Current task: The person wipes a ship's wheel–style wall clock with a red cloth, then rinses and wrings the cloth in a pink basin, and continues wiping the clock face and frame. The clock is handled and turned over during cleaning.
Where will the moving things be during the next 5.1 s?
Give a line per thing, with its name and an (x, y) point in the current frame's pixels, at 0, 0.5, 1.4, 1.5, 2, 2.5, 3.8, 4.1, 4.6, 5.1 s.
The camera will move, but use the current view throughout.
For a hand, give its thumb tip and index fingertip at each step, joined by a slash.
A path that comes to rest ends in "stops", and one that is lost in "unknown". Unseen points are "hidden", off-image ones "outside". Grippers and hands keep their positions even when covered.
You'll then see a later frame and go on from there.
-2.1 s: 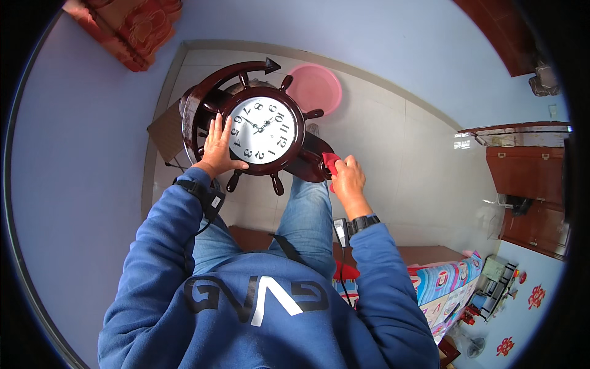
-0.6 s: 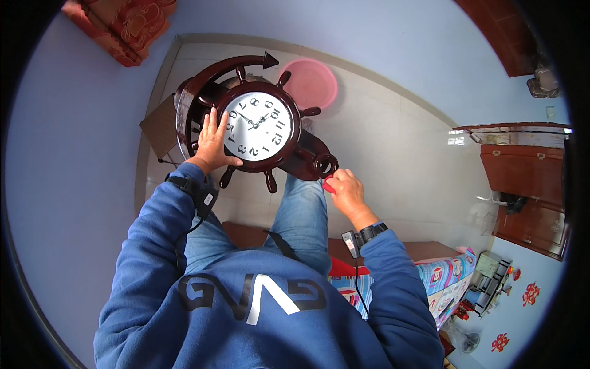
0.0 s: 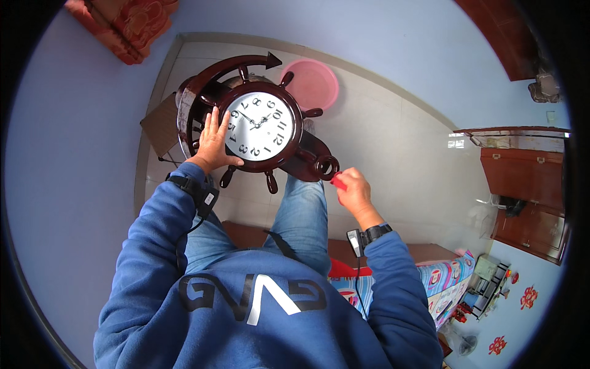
red cloth: (338, 182) (332, 176) (333, 167) (331, 170) (338, 172) (333, 173) (294, 146) (302, 151) (300, 147) (304, 155)
right hand: (339, 183)/(338, 178) (333, 164)/(340, 166) (329, 160)/(333, 156) (327, 161)/(330, 157) (336, 160)/(339, 158) (335, 162)/(338, 157) (302, 155)/(305, 134) (310, 159)/(312, 143) (306, 153)/(310, 144) (311, 161)/(313, 145)

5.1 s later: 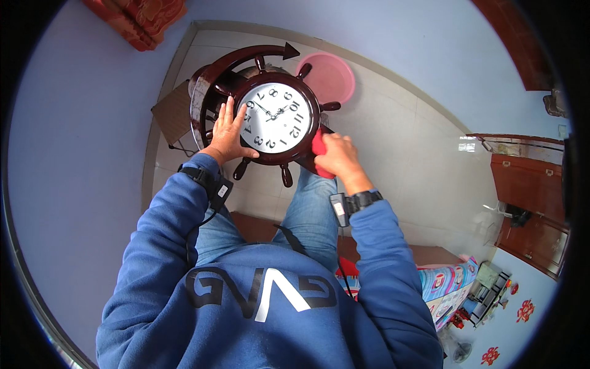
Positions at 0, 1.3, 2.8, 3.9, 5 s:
red cloth: (320, 149) (323, 165) (347, 207) (351, 170) (366, 167)
right hand: (326, 156)/(329, 140) (315, 154)/(321, 147) (349, 188)/(351, 188) (352, 157)/(351, 156) (361, 149)/(355, 156)

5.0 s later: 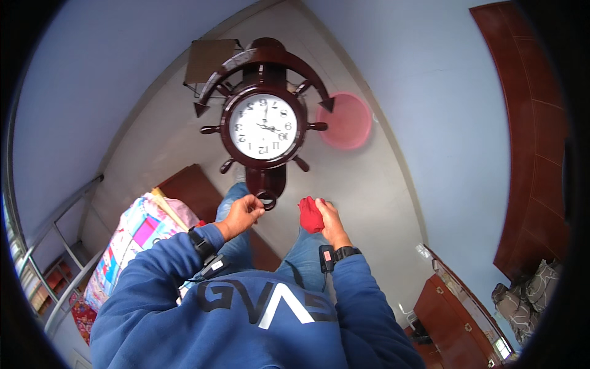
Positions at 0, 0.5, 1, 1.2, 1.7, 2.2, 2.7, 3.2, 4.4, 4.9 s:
red cloth: (310, 215) (350, 207) (362, 148) (352, 128) (333, 119) (332, 124) (330, 121) (343, 113) (344, 117) (345, 119)
left hand: (263, 213)/(262, 206) (344, 203)/(340, 200) (353, 150)/(349, 148) (342, 140)/(339, 137) (331, 129)/(323, 121) (320, 124)/(319, 120) (328, 115)/(332, 115) (329, 110)/(329, 109) (330, 112)/(334, 111) (338, 115)/(341, 111)
right hand: (316, 200)/(309, 200) (357, 200)/(358, 200) (372, 146)/(374, 146) (363, 138)/(363, 134) (340, 130)/(333, 126) (343, 121)/(343, 116) (332, 121)/(331, 124) (351, 105)/(352, 108) (352, 111)/(352, 112) (347, 109)/(348, 110)

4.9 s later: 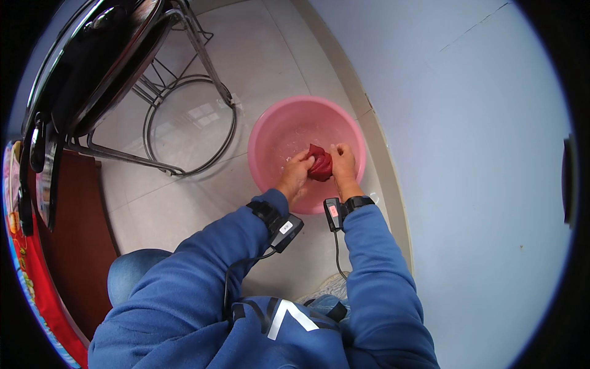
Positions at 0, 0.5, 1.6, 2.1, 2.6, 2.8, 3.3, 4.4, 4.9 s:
red cloth: (320, 163) (312, 154) (308, 159) (302, 158) (299, 158) (293, 158) (295, 156) (311, 157) (314, 160)
left hand: (309, 152)/(315, 147) (294, 149)/(294, 142) (305, 152)/(311, 146) (291, 153)/(293, 144) (288, 151)/(284, 147) (284, 144)/(297, 149) (293, 143)/(303, 146) (289, 142)/(289, 136) (286, 142)/(284, 141)
right hand: (327, 145)/(329, 149) (333, 149)/(336, 152) (316, 142)/(318, 147) (312, 152)/(315, 140) (310, 164)/(305, 156) (300, 155)/(297, 156) (300, 153)/(299, 151) (328, 162)/(336, 163) (341, 154)/(347, 158)

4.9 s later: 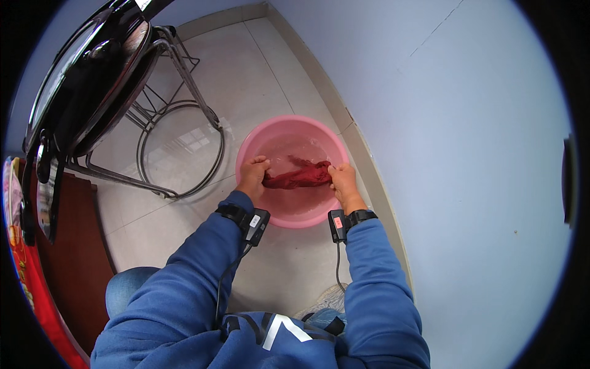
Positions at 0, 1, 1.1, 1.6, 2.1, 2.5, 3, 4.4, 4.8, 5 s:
red cloth: (300, 175) (302, 166) (301, 168) (298, 163) (292, 169) (293, 181) (290, 169) (280, 173) (286, 191) (289, 195)
left hand: (271, 160)/(269, 159) (301, 177)/(301, 164) (298, 171)/(299, 164) (254, 137)/(260, 137) (280, 177)/(272, 160) (280, 166)/(279, 163) (286, 164)/(291, 160) (276, 160)/(287, 162) (277, 162)/(290, 165) (279, 163)/(290, 167)
right hand: (326, 168)/(332, 170) (314, 153)/(314, 147) (309, 161)/(310, 152) (340, 149)/(343, 148) (293, 198)/(282, 185) (298, 170)/(295, 168) (295, 159)/(299, 161) (277, 166)/(281, 161) (284, 165)/(287, 164) (287, 165)/(289, 168)

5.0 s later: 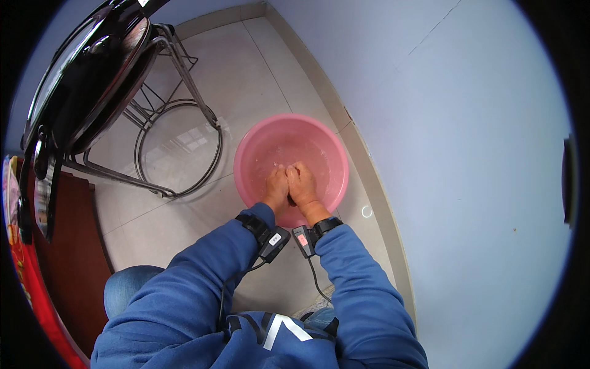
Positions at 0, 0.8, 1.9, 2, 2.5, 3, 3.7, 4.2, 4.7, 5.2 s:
red cloth: (290, 196) (312, 168) (296, 169) (298, 170) (304, 174) (306, 151) (299, 167) (306, 167) (298, 172) (290, 185)
left hand: (280, 164)/(291, 169) (295, 167)/(292, 160) (269, 164)/(265, 155) (267, 165)/(265, 154) (283, 174)/(290, 159) (278, 138)/(275, 139) (272, 166)/(270, 164) (284, 163)/(286, 164) (277, 165)/(277, 163) (281, 169)/(291, 171)
right hand: (289, 167)/(290, 169) (326, 155)/(326, 154) (297, 197)/(290, 188) (295, 201)/(288, 195) (314, 165)/(309, 155) (326, 145)/(329, 135) (302, 192)/(298, 187) (324, 154)/(323, 149) (320, 164)/(317, 156) (289, 181)/(290, 179)

